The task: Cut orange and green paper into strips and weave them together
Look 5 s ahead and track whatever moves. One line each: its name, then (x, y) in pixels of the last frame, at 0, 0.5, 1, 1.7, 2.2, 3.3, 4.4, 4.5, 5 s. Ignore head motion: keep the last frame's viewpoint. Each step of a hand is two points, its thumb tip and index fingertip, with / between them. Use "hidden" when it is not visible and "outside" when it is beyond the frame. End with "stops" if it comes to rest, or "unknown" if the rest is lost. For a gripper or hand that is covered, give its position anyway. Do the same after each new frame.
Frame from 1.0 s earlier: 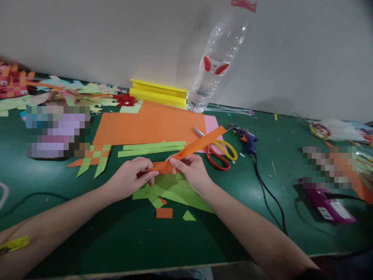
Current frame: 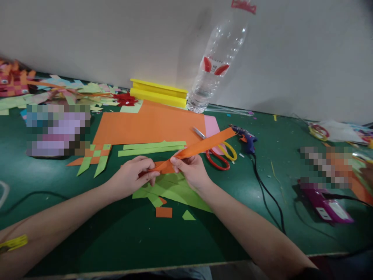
narrow folded orange paper strip: (190, 152) (187, 158) (186, 151) (181, 152) (182, 151) (181, 151) stops
left hand: (158, 171)/(149, 180) (161, 173)/(157, 174) (161, 170)/(149, 181) (157, 171)/(145, 179) (158, 172)/(148, 180) (162, 175)/(146, 183) (161, 180)/(153, 194) stops
right hand: (171, 158)/(173, 163) (164, 167)/(167, 168) (172, 157)/(170, 159) (171, 157)/(171, 161) (175, 155)/(181, 161) (174, 153)/(179, 161) (179, 150)/(183, 158) (179, 150)/(183, 157) (178, 150)/(179, 157)

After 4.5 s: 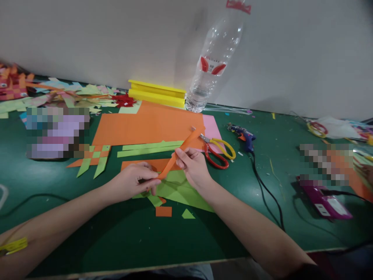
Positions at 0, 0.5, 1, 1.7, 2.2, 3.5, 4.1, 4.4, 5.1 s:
narrow folded orange paper strip: (178, 152) (177, 153) (177, 153) (177, 158) (177, 159) (176, 165) (175, 170) (175, 171) (175, 175)
left hand: (161, 180)/(153, 195) (161, 182)/(153, 195) (162, 183)/(153, 195) (161, 191)/(153, 202) (160, 192)/(153, 203) (160, 200)/(151, 209) (158, 204)/(149, 212) (159, 203)/(150, 212) (158, 206)/(151, 215)
right hand: (178, 150)/(182, 156) (177, 150)/(178, 156) (177, 150)/(181, 157) (181, 147)/(184, 154) (180, 148)/(183, 155) (183, 146)/(181, 152) (184, 146)/(181, 151) stops

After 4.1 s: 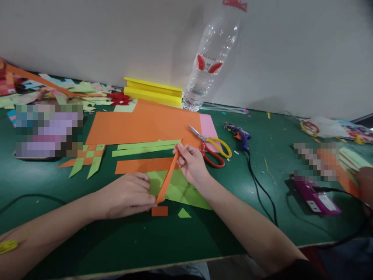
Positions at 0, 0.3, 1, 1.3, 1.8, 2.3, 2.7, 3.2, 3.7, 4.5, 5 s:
narrow folded orange paper strip: (171, 169) (171, 170) (171, 174) (171, 174) (171, 174) (171, 175) (171, 175) (172, 174) (175, 157) (178, 152) (155, 155)
left hand: (153, 204)/(145, 212) (154, 203)/(146, 211) (153, 206)/(147, 215) (153, 206)/(147, 215) (153, 207)/(147, 216) (153, 206)/(147, 216) (153, 206)/(149, 214) (152, 207)/(148, 216) (152, 180)/(146, 192) (151, 171)/(139, 182) (137, 164)/(127, 174)
right hand: (180, 145)/(178, 150) (179, 145)/(180, 153) (182, 143)/(182, 150) (183, 142)/(180, 146) (183, 142)/(179, 145) (183, 142)/(181, 149) (183, 142)/(182, 149) (187, 139)/(182, 145) (187, 142)/(177, 140) (169, 155)/(168, 161) (187, 139)/(189, 151)

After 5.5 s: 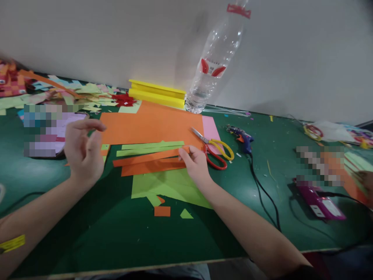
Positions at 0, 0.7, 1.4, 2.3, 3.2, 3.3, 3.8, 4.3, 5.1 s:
narrow folded orange paper strip: (149, 158) (156, 164) (151, 164) (156, 164) (157, 164) (158, 165) (161, 165) (166, 167) (165, 167)
scissors with red and yellow handles: (207, 142) (207, 142) (207, 142) (207, 142) (208, 142) (206, 145) (199, 156) (196, 164) (196, 165)
left hand: (104, 135)/(115, 132) (148, 164)/(150, 166) (152, 167)/(153, 165) (148, 167)/(157, 165) (148, 164)/(154, 163) (148, 164)/(154, 163) (153, 175)/(162, 168) (155, 187)/(169, 166) (156, 188)/(170, 165)
right hand: (181, 149)/(182, 158) (169, 163)/(164, 157) (153, 186)/(151, 175) (212, 150)/(214, 144) (210, 154)/(212, 142) (210, 156)/(210, 143) (207, 170)/(204, 154) (207, 174)/(199, 160) (206, 172)/(199, 158)

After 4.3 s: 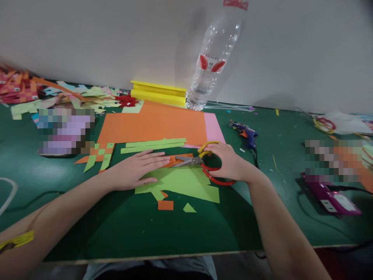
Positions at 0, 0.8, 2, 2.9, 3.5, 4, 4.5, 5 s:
scissors with red and yellow handles: (199, 160) (198, 161) (197, 160) (195, 163) (193, 164) (191, 164) (186, 166) (186, 166)
right hand: (210, 169)/(201, 156) (208, 168)/(201, 154) (208, 164)/(200, 155) (205, 168)/(198, 156) (203, 171)/(196, 159) (200, 171)/(194, 160) (194, 173)/(189, 162) (195, 173)/(190, 162)

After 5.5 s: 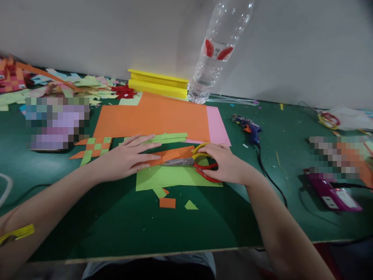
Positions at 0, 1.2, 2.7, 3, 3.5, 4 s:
scissors with red and yellow handles: (191, 161) (187, 162) (179, 164) (181, 162) stops
right hand: (202, 170)/(196, 156) (198, 168)/(192, 155) (189, 172)/(184, 158) (192, 170)/(186, 156) stops

